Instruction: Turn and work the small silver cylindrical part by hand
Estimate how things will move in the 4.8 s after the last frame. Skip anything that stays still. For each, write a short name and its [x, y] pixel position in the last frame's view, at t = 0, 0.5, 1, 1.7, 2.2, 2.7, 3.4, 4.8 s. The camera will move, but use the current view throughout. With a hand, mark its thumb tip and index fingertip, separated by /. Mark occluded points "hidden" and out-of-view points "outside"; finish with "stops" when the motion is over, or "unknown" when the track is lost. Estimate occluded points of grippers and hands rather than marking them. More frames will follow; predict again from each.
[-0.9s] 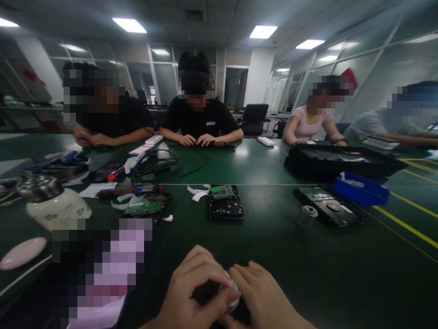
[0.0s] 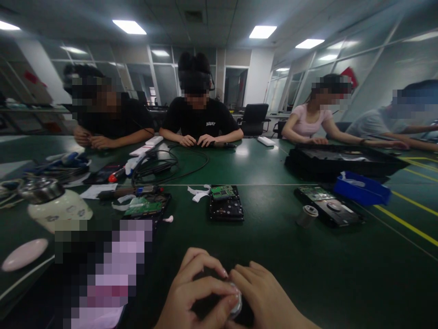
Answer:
left hand: [229, 294]/[237, 297] [233, 302]/[241, 292] [235, 309]/[231, 300] [232, 303]/[230, 294] [228, 296]/[231, 306] [228, 299]/[235, 303] [209, 257]/[215, 247] [232, 324]/[224, 295]
right hand: [220, 319]/[229, 301] outside/[225, 298] [221, 328]/[225, 299] outside/[225, 298] [220, 324]/[229, 303] outside/[228, 303] [224, 323]/[225, 294] [224, 320]/[228, 296]

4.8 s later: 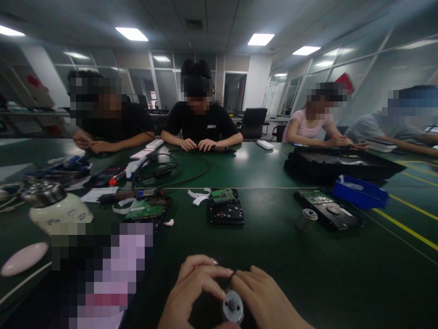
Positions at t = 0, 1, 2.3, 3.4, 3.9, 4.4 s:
left hand: [234, 328]/[225, 299] [230, 309]/[240, 305] [235, 304]/[231, 294] [235, 326]/[236, 300] [230, 316]/[237, 319] [220, 299]/[234, 288]
right hand: [225, 326]/[229, 301] [223, 328]/[236, 310] outside/[228, 302] [224, 321]/[231, 303] [223, 326]/[227, 299] [220, 324]/[228, 300]

